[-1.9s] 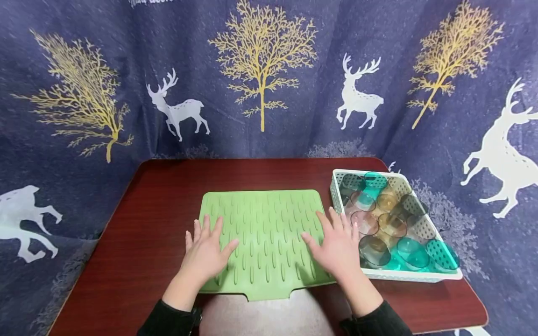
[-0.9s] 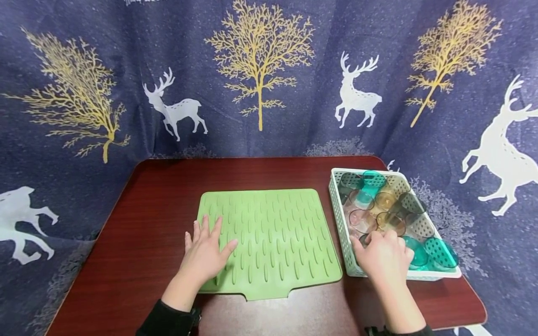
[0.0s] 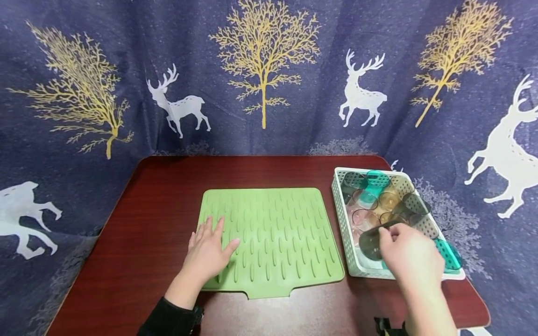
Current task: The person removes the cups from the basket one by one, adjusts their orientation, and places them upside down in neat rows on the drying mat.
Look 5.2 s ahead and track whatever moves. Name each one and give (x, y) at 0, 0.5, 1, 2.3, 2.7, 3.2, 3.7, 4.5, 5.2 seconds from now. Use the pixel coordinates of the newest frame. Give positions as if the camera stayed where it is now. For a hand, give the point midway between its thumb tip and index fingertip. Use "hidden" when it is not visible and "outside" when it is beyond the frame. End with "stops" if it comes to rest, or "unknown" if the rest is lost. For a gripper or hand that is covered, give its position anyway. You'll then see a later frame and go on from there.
dark smoky plastic cup: (377, 241) (321, 218) (267, 230) (221, 204) (218, 198) (217, 193) (216, 190) (211, 191) (211, 191)
left hand: (228, 228) (226, 224) (242, 226) (218, 196) (216, 190) (216, 185) (216, 186) (217, 190) (222, 199)
right hand: (380, 234) (329, 216) (279, 227) (292, 225) (296, 226) (298, 227) (327, 215) (351, 226) (363, 217)

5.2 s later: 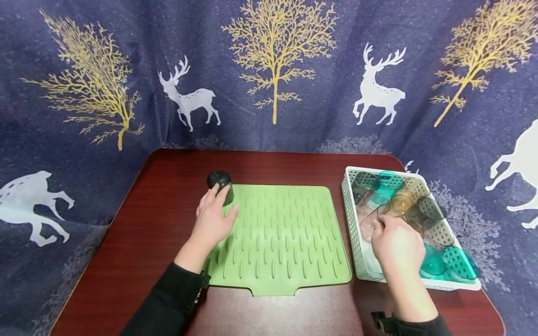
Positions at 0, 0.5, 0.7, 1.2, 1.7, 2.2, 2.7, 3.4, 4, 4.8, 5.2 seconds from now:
translucent pink plastic cup: (375, 225) (357, 213) (343, 211) (313, 219) (292, 224) (275, 222) (275, 222) (256, 195) (255, 190) stops
translucent amber plastic cup: (409, 226) (409, 226) (409, 226) (409, 226) (409, 226) (409, 226) (409, 226) (409, 226) (409, 226) (409, 226) (392, 221)
left hand: (231, 195) (231, 198) (231, 199) (234, 204) (243, 208) (265, 220) (268, 216) (256, 189) (256, 185) (259, 188) (255, 191)
right hand: (375, 220) (362, 211) (348, 211) (326, 218) (305, 226) (291, 225) (291, 225) (317, 215) (317, 220) (345, 215) (376, 218)

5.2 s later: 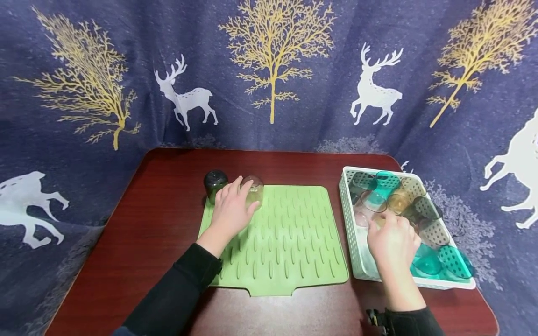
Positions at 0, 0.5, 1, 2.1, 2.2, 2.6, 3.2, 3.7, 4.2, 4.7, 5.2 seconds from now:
translucent amber plastic cup: (389, 222) (391, 224) (387, 229) (340, 213) (326, 216) (296, 227) (284, 229) (283, 213) (287, 196) stops
left hand: (253, 191) (249, 196) (248, 198) (254, 206) (257, 208) (274, 222) (281, 227) (283, 207) (291, 193) (292, 191) (292, 188)
right hand: (373, 218) (384, 229) (382, 234) (353, 212) (341, 215) (310, 228) (299, 230) (313, 226) (318, 225) stops

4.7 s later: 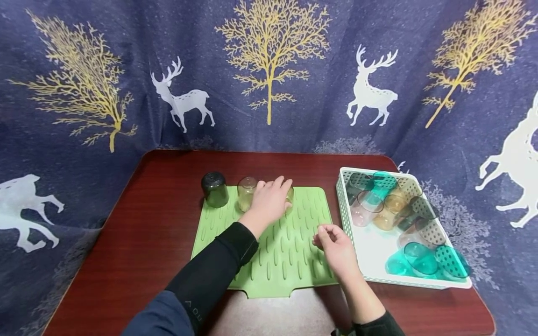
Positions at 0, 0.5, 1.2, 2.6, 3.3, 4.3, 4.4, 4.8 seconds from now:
translucent teal plastic cup: (412, 260) (412, 260) (425, 262) (405, 242) (333, 209) (305, 213) (303, 214) (298, 216)
left hand: (289, 191) (289, 189) (286, 192) (272, 195) (274, 197) (287, 208) stops
right hand: (316, 230) (319, 227) (384, 234) (417, 236) (351, 215) (322, 222) (320, 223) (316, 225)

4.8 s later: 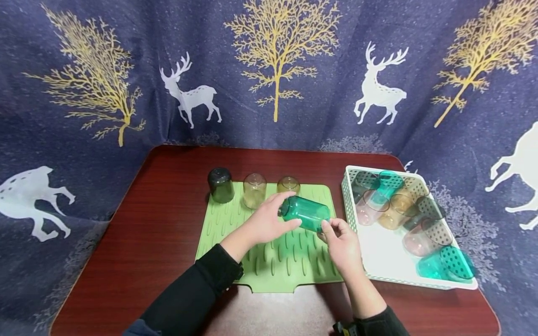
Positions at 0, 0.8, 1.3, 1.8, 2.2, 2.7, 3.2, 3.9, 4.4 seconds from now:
translucent teal plastic cup: (305, 214) (316, 200) (314, 196) (318, 194) (322, 194) (320, 191) (314, 191) stops
translucent teal plastic cup: (445, 265) (445, 265) (445, 265) (445, 265) (445, 265) (445, 265) (445, 265) (429, 263) (420, 262)
left hand: (296, 206) (314, 196) (315, 195) (318, 195) (322, 194) (320, 192) (306, 192) (275, 203) (270, 203)
right hand: (322, 223) (339, 217) (336, 219) (337, 221) (335, 222) (360, 216) (411, 233) (429, 250) (437, 256)

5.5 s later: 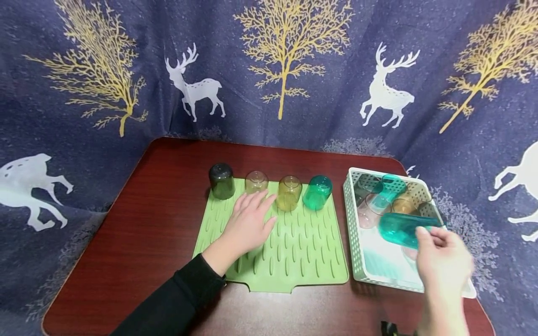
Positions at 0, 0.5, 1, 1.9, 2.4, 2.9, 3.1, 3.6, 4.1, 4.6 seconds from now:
translucent teal plastic cup: (409, 231) (313, 221) (288, 227) (239, 206) (228, 203) stops
translucent pink plastic cup: (430, 243) (430, 243) (430, 243) (430, 243) (430, 243) (430, 243) (429, 240) (427, 235) (422, 241) (420, 211)
left hand: (273, 206) (277, 214) (284, 225) (245, 200) (231, 198) (234, 195) (236, 193) stops
right hand: (423, 228) (328, 221) (303, 226) (320, 225) (331, 221) (396, 207) (415, 214) (419, 237) (424, 234) (429, 212)

